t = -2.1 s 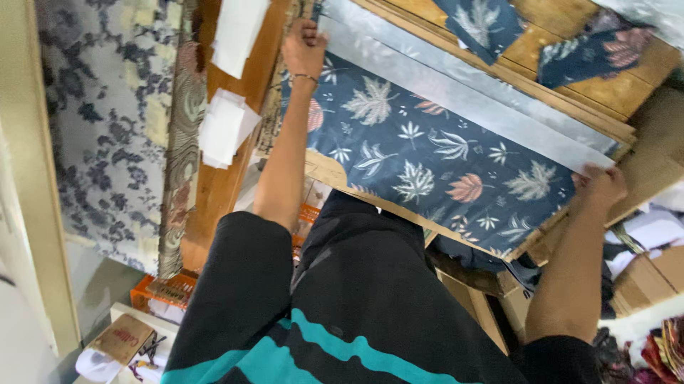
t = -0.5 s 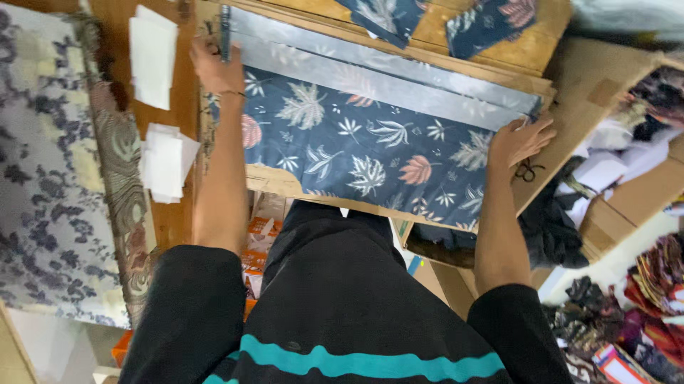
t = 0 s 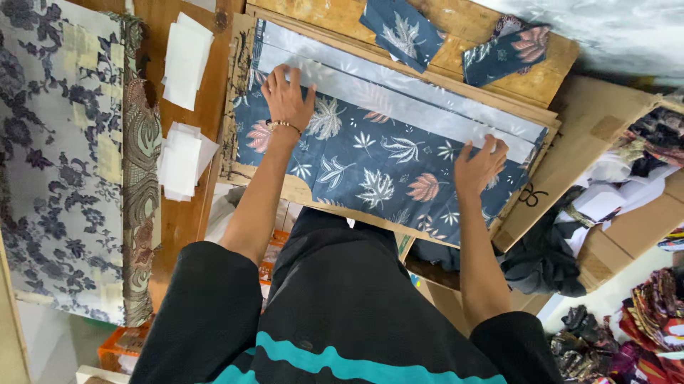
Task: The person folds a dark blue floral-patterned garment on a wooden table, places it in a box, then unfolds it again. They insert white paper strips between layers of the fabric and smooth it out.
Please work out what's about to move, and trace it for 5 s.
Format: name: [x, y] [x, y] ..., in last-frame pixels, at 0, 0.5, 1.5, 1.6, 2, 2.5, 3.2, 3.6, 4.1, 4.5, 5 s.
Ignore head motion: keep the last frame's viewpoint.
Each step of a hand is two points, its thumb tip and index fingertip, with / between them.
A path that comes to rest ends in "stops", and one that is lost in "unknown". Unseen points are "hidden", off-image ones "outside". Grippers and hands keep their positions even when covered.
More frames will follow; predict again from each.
long white interfacing strip: [395, 105] [383, 79] stops
small blue fabric piece with large pale leaf: [403, 34] [395, 24] [412, 93] [400, 112] [344, 132] [312, 112] [316, 89] [319, 82] [299, 83] stops
left hand: [314, 87]/[299, 71] [338, 128]/[329, 107] [410, 105]/[412, 89] [404, 123]/[409, 100] [333, 148]/[329, 125] [312, 98]/[306, 82] [299, 83]/[290, 75] [289, 58]/[273, 44] [245, 116]/[230, 111] [193, 131]/[179, 127] [172, 104]/[159, 101]
right hand: [469, 143]/[486, 136] [419, 25]/outside [423, 118]/[432, 117] [414, 130]/[418, 127] [357, 136]/[364, 114] [320, 147]/[318, 118] [343, 72]/[348, 66] [352, 78]/[358, 72] [369, 123]/[372, 116] [372, 148]/[375, 141] [355, 152]/[359, 147]

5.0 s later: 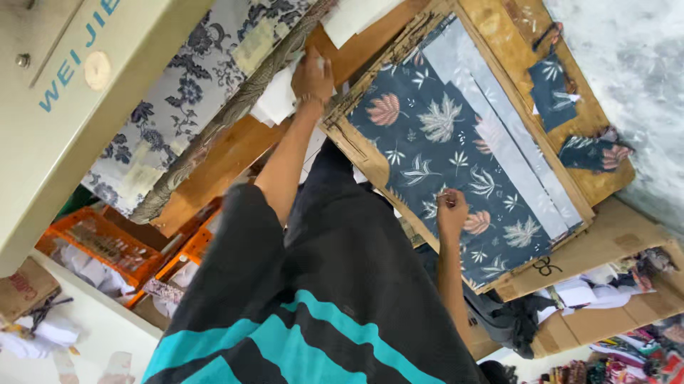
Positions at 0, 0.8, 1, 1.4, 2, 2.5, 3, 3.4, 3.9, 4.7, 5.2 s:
short white interfacing piece: hidden hidden hidden hidden [344, 8] [352, 49] [394, 111] [402, 153] [429, 172] [429, 118] [431, 106]
short white interfacing piece: hidden hidden hidden hidden hidden hidden hidden [393, 130] [377, 149] [371, 139] [371, 139]
left hand: [326, 62]/[314, 51] [295, 108]/[274, 123] [306, 104]/[284, 109] [343, 11]/outside [332, 12]/[324, 11] [358, 50]/[350, 33] [403, 108]/[405, 95] [422, 123]/[419, 121] [405, 132]/[420, 106] [419, 91]/[421, 83] [420, 82]/[418, 68]
right hand: [440, 194]/[445, 191] [434, 178]/[438, 177] [435, 176]/[438, 175] [430, 182]/[435, 183] [426, 181]/[430, 182] [411, 124]/[418, 120] [407, 124]/[438, 81] [399, 138]/[437, 111] [452, 153]/[428, 143] [451, 131]/[450, 134] [455, 120]/[456, 124]

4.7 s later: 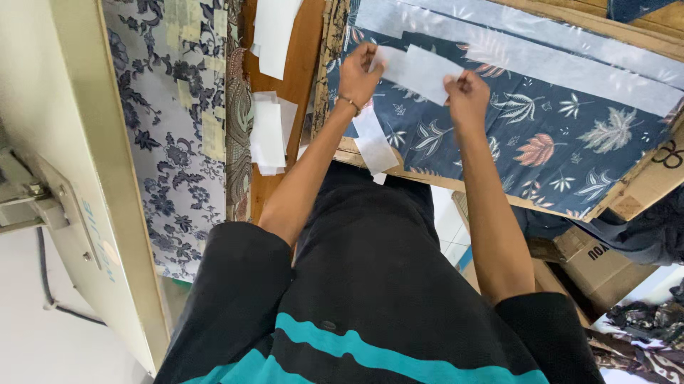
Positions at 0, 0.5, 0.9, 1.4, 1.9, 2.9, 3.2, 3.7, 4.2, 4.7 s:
small blue fabric piece with white sprigs: outside outside outside outside outside [462, 47] [423, 99] [404, 120] [404, 118] [397, 81]
short white interfacing piece: [419, 73] [411, 52] stops
left hand: [384, 64]/[380, 54] [379, 53]/[367, 41] [378, 53]/[364, 45] [371, 63]/[359, 55] [359, 111]/[352, 101] [427, 77]/[431, 75] [425, 101]/[423, 92] [396, 97]/[417, 123] [395, 116]/[390, 108] [378, 71]/[365, 56]
right hand: [446, 79]/[448, 83] [448, 56]/[452, 59] [447, 57]/[451, 64] [443, 79]/[448, 79] outside [463, 64]/[484, 61] [408, 134]/[425, 103] [430, 112]/[433, 105] [459, 115]/[443, 119] [431, 84]/[437, 83]

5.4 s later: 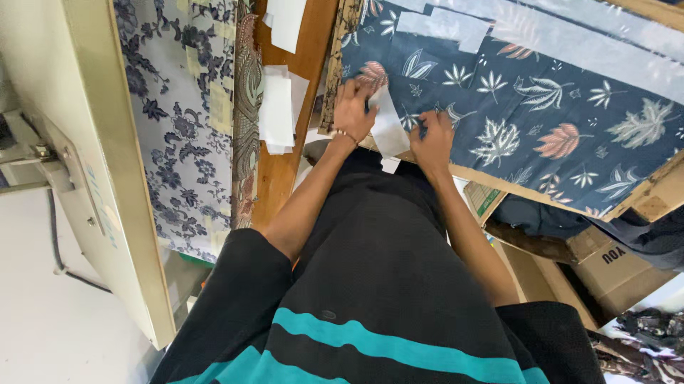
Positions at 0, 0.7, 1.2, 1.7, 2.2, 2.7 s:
short white interfacing piece: [387, 125] [416, 104] [414, 106] [400, 133] [331, 25] outside
left hand: [376, 108]/[371, 95] [410, 79]/[401, 84] [408, 104]/[409, 101] [397, 103]/[407, 102] [326, 19]/[324, 3] outside
right hand: [416, 127]/[421, 119] [424, 102]/[426, 110] [413, 126]/[417, 123] [406, 119]/[407, 117] [411, 109]/[412, 102] [443, 114]/[445, 109]

